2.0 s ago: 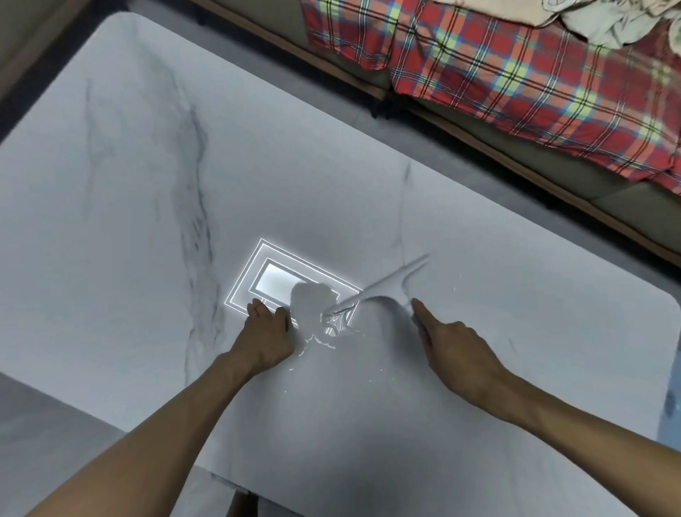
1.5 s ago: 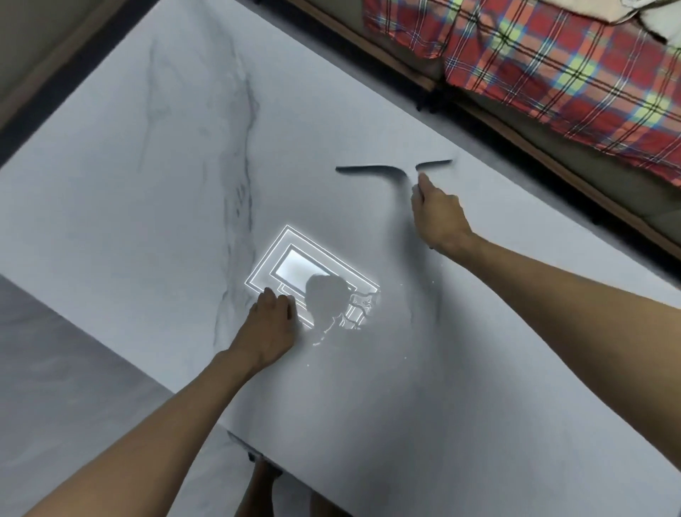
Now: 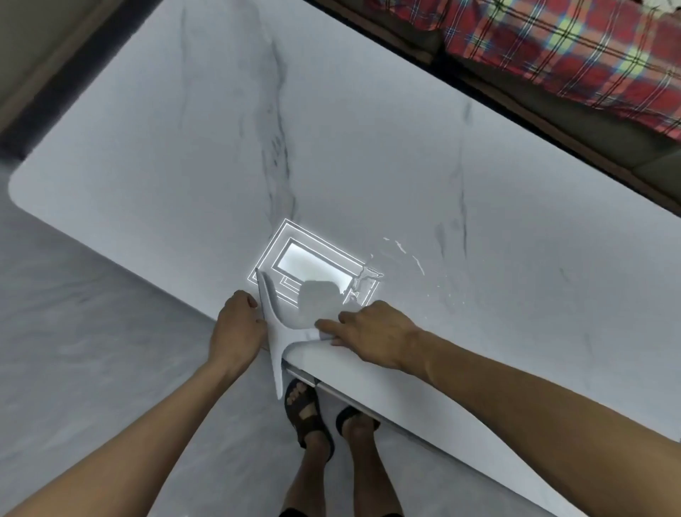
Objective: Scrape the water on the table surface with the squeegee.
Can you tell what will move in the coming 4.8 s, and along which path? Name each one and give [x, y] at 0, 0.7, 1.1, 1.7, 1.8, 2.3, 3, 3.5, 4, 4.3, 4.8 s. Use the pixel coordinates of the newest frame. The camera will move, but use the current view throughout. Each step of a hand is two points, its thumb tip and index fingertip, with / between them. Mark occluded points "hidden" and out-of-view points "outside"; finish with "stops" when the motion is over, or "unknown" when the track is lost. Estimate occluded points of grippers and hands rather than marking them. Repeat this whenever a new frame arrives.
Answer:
white plastic squeegee: [282, 336] [428, 280] [448, 301] [345, 344] [396, 354] [326, 357] [291, 324] [446, 383] [342, 328] [444, 335] [435, 386]
left hand: [256, 320]/[255, 308] [312, 328]/[317, 315] [306, 325]/[312, 314] [287, 354]/[292, 338] [302, 362]/[308, 347] [247, 329]/[250, 322] [237, 339]/[239, 323] [323, 363]/[325, 349] [304, 348]/[304, 337] [347, 364]/[350, 350] [352, 360]/[355, 350]
right hand: [334, 336]/[320, 319] [487, 312]/[473, 293] [497, 338]/[483, 313] [409, 365]/[393, 339] [456, 378]/[439, 351] [373, 365]/[355, 343] [340, 338]/[325, 318] [507, 411]/[480, 381] [387, 332]/[369, 317] [505, 363]/[485, 341] [487, 408]/[469, 379]

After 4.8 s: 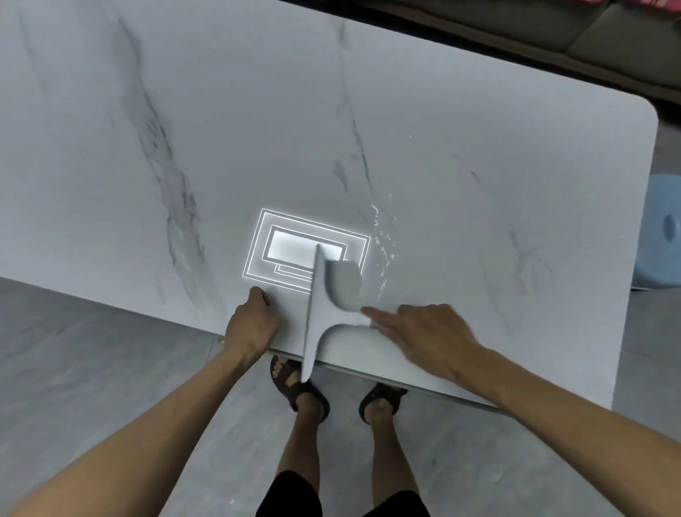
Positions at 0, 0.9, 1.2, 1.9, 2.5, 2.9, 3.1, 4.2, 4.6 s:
white plastic squeegee: [329, 316] [472, 311] [335, 345] [450, 296] [458, 112] [424, 35] [447, 83] [504, 111] [417, 66]
left hand: [263, 314]/[265, 304] [336, 334]/[340, 318] [272, 328]/[269, 316] [334, 316]/[330, 308] [337, 212]/[331, 221] [346, 206]/[338, 194] [339, 199]/[334, 189] [348, 240]/[346, 233] [348, 265]/[344, 254]
right hand: [381, 323]/[363, 301] [533, 319]/[503, 300] [382, 333]/[359, 324] [518, 302]/[491, 286] [497, 124]/[486, 122] [448, 61]/[443, 52] [487, 119]/[476, 101] [534, 136]/[527, 114] [435, 106]/[430, 76]

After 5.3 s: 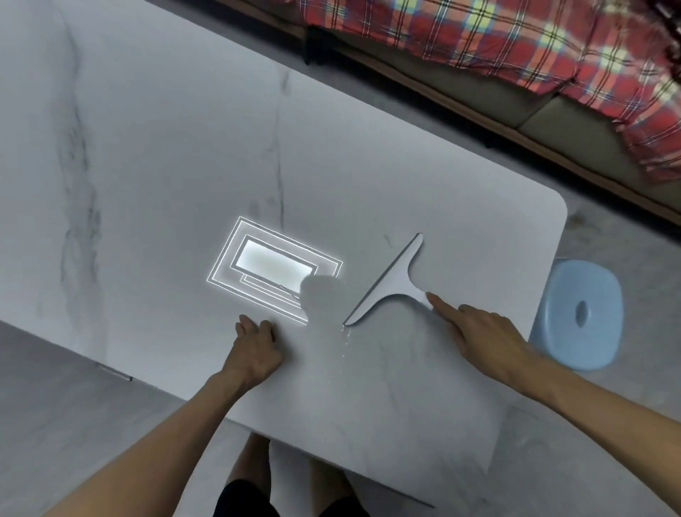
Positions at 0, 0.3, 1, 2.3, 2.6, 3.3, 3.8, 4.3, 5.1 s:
white plastic squeegee: [397, 282] [420, 234] [321, 211] [295, 429] [391, 449] [396, 464] [337, 484] [326, 424] [490, 343]
left hand: [266, 350]/[266, 337] [263, 353]/[265, 341] [253, 356]/[259, 341] [238, 432]/[245, 418] [257, 440]/[260, 421] [306, 462]/[303, 436] [257, 447]/[262, 436] [266, 442]/[269, 430] [353, 382]/[342, 391]
right hand: [452, 321]/[434, 289] [459, 267]/[451, 242] [344, 256]/[342, 227] [347, 454]/[331, 426] [447, 495]/[431, 455] [453, 494]/[433, 459] [381, 488]/[358, 464] [380, 434]/[361, 413] [539, 392]/[529, 361]

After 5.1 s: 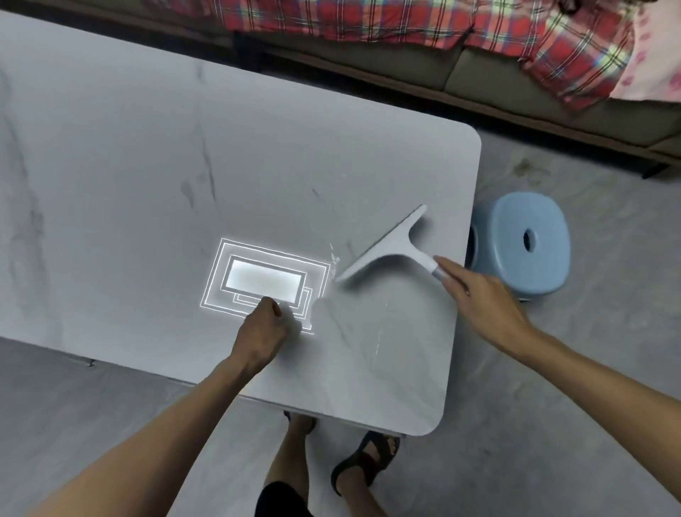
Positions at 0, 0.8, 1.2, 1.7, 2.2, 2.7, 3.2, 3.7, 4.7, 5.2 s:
white plastic squeegee: [396, 244] [352, 135] [405, 160] [421, 155] [455, 123] [414, 222] [371, 131] [401, 243] [347, 201] [421, 276]
left hand: [285, 311]/[277, 321] [293, 261]/[285, 249] [301, 256]/[294, 244] [301, 259]/[294, 250] [300, 263]/[295, 251] [299, 262]/[294, 250] [295, 267]/[287, 260] [293, 275]/[282, 261] [280, 309]/[278, 294] [297, 354]/[291, 339]
right hand: [442, 275]/[435, 254] [383, 165]/[377, 144] [440, 187]/[436, 167] [430, 195]/[435, 175] [455, 154]/[464, 140] [421, 252]/[431, 227] [367, 170]/[383, 142] [440, 289]/[431, 254] [375, 251]/[371, 221] [469, 320]/[456, 287]

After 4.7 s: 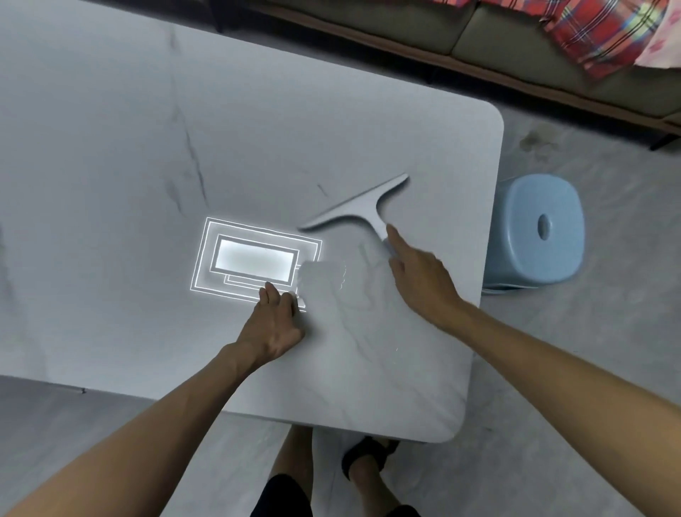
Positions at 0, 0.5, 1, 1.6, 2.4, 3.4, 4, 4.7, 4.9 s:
white plastic squeegee: [364, 206] [450, 290] [476, 270] [470, 266] [296, 446] [494, 370] [379, 444] [487, 427] [538, 422]
left hand: [292, 327]/[288, 309] [314, 376]/[305, 358] [318, 413]/[315, 393] [320, 415]/[316, 396] [254, 423]/[247, 418] [339, 425]/[331, 397] [313, 404]/[311, 405] [355, 448]/[355, 433] [396, 454]/[395, 434]
right hand: [398, 264]/[392, 229] [504, 339]/[490, 303] [489, 323]/[488, 285] [473, 312]/[474, 276] [361, 446]/[336, 416] [561, 408]/[540, 378] [434, 459]/[412, 428] [552, 450]/[529, 426] [604, 441]/[579, 416]

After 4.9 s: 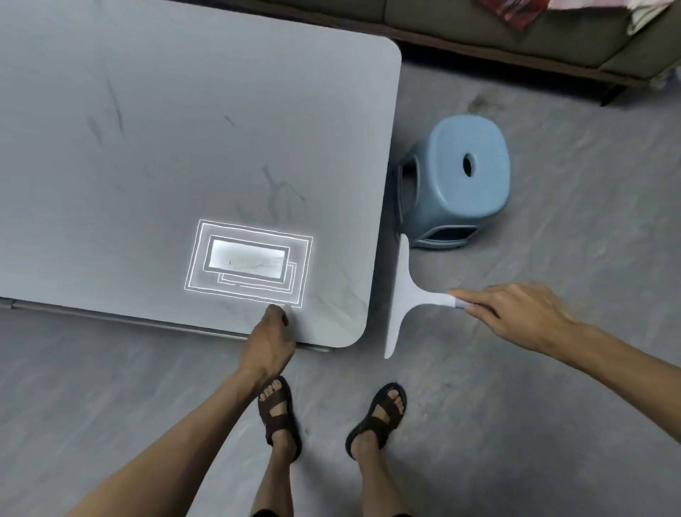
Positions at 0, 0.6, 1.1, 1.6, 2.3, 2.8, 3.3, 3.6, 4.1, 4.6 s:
white plastic squeegee: [410, 295] [217, 309] [386, 257] [174, 319] [403, 232] [367, 124] [373, 291] [391, 306] [361, 307] [412, 156]
left hand: [283, 339]/[284, 322] [215, 330]/[204, 323] [262, 326]/[263, 315] [170, 330]/[158, 325] [288, 310]/[284, 296] [289, 309]/[283, 293] [276, 319]/[278, 302] [266, 333]/[267, 321] [282, 345]/[281, 330] [299, 332]/[296, 316]
right hand: [465, 303]/[445, 285] [251, 296]/[248, 295] [433, 268]/[417, 253] [213, 307]/[210, 304] [453, 232]/[441, 221] [377, 147]/[375, 139] [434, 327]/[412, 299] [453, 334]/[428, 306] [419, 300]/[395, 288] [437, 165]/[428, 171]

